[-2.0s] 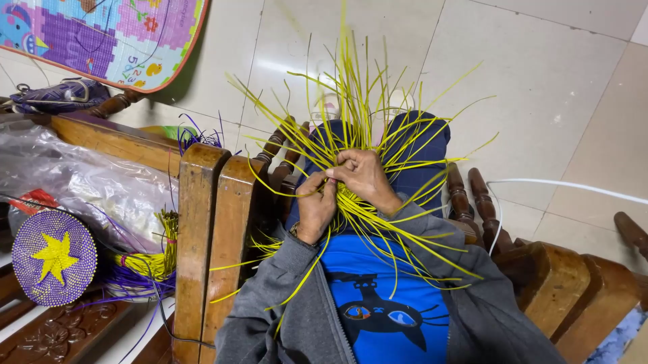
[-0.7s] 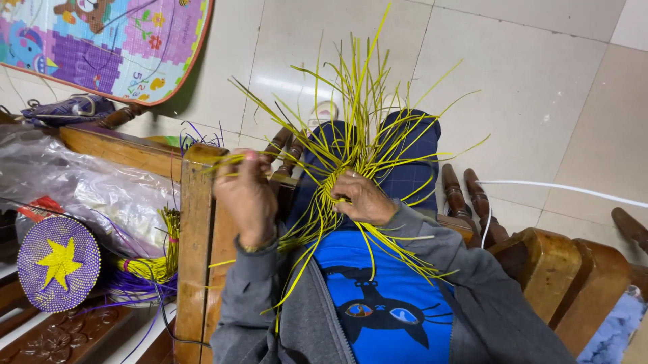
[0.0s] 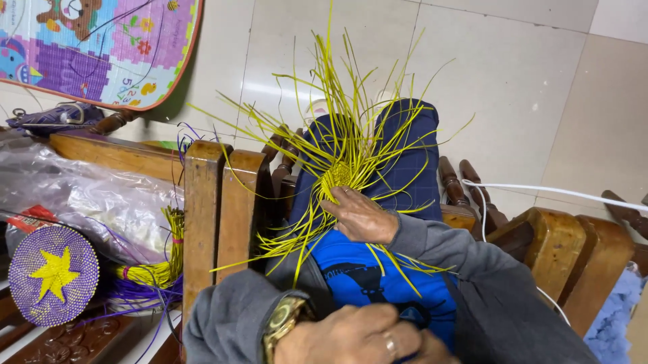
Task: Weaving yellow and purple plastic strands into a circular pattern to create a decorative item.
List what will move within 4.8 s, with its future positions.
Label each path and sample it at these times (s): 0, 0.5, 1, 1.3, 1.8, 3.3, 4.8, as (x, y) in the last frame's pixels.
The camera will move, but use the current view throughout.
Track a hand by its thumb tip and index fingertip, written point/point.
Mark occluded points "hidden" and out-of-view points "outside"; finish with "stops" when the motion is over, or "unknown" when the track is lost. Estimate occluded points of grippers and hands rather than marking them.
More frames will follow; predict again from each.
yellow woven piece with loose strands: (339, 179) (333, 185) (346, 184) (332, 183) (317, 187) (326, 183) (328, 182)
tied bundle of purple strands: (154, 297) (154, 297) (154, 297) (154, 297) (154, 297) (176, 266) (180, 269)
left hand: (397, 343)/(393, 355) (350, 234)/(358, 222) (343, 205)/(340, 187) (339, 207)/(337, 186) (318, 233)/(331, 204) (125, 282)/(132, 293) (144, 287)/(151, 293)
right hand: (337, 227)/(322, 203) (332, 228)/(319, 208) (369, 215)/(359, 210) (410, 186)/(401, 183) (337, 210)/(334, 190) (337, 207)/(338, 194) (340, 207)/(339, 195)

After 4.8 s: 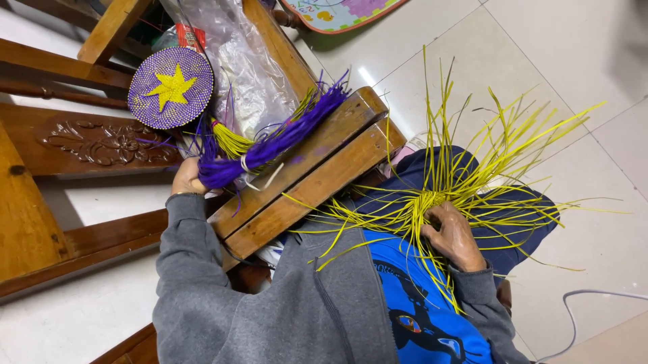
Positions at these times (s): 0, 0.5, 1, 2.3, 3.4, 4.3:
yellow woven piece with loose strands: (429, 202) (427, 201) (427, 202) (434, 204) (447, 205) (449, 202)
tied bundle of purple strands: (246, 163) (271, 188) (267, 191) (284, 179) stops
left hand: (219, 152)/(216, 161) (226, 163)/(219, 167) (258, 150)/(241, 151) (357, 187)/(348, 136) (436, 214)/(441, 205) (431, 191)/(432, 190)
right hand: (420, 228)/(427, 219) (419, 227)/(426, 219) (419, 227)/(426, 219) (424, 230)/(429, 220) (428, 230)/(433, 222) (437, 216)/(443, 206)

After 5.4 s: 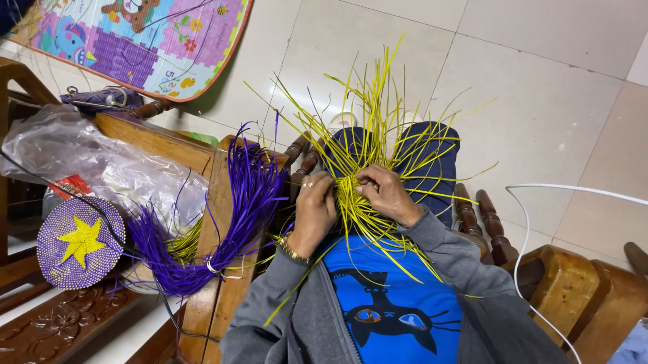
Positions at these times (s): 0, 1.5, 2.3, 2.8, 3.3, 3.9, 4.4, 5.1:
left hand: (328, 187)/(334, 182) (334, 191)/(337, 186) (339, 193)/(345, 190) (338, 193)/(344, 190) (333, 188)/(338, 188) stops
right hand: (359, 186)/(356, 179) (357, 186)/(350, 179) (350, 186)/(341, 177) (340, 176)/(337, 174) (343, 189)/(335, 174) (342, 189)/(334, 179) (340, 193)/(338, 188) (339, 189)/(337, 187)

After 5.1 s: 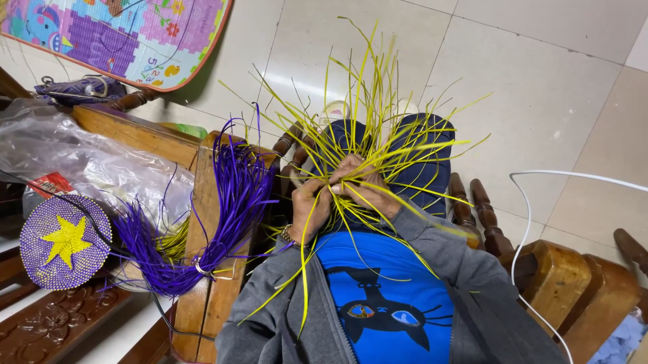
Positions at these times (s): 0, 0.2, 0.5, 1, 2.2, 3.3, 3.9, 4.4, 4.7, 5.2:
left hand: (328, 185)/(331, 186) (326, 187)/(330, 187) (330, 184)/(334, 184) (332, 185)/(330, 182) (337, 182)/(343, 185) (332, 180)/(340, 177) (328, 182)/(333, 183) (329, 175)/(334, 178) stops
right hand: (331, 186)/(329, 184) (330, 194)/(329, 189) (337, 193)/(333, 194) (332, 185)/(330, 179) (345, 183)/(343, 173) (335, 186)/(331, 179) (329, 178)/(327, 175) (338, 184)/(333, 186) (333, 173)/(331, 174) (336, 181)/(337, 180)

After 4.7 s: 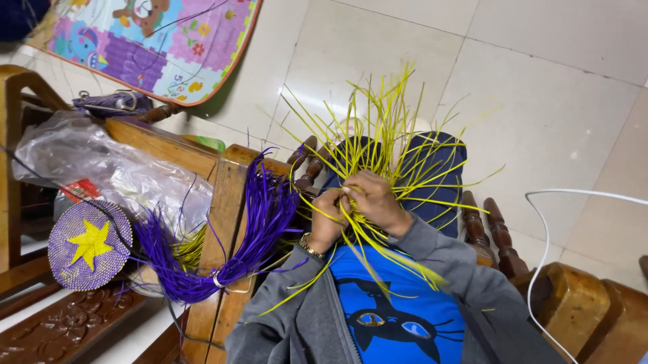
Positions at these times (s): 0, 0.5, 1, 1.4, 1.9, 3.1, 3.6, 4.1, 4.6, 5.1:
right hand: (345, 187)/(344, 188) (348, 194)/(349, 194) (343, 211)/(335, 215) (355, 218)/(351, 222) (349, 197)/(341, 193) (347, 194)/(339, 194) (344, 201)/(336, 197) (347, 213)/(340, 214) (351, 191)/(349, 190) (358, 204)/(347, 207)

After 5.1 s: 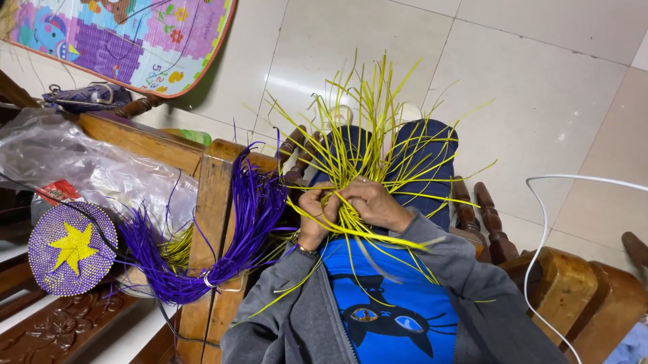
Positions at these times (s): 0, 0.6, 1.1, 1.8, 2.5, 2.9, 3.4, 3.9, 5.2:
left hand: (338, 193)/(338, 190) (336, 191)/(335, 185) (332, 188)/(333, 189) (331, 217)/(339, 208) (328, 189)/(334, 192) (334, 192)/(339, 191) (333, 197)/(337, 197) (338, 197)/(338, 199) (333, 197)/(337, 192)
right hand: (351, 196)/(339, 200) (323, 217)/(325, 221) (335, 205)/(326, 205) (341, 188)/(337, 191) (344, 193)/(341, 185) (337, 189)/(336, 191) (344, 205)/(338, 205) (339, 183)/(336, 185) (342, 194)/(341, 198)

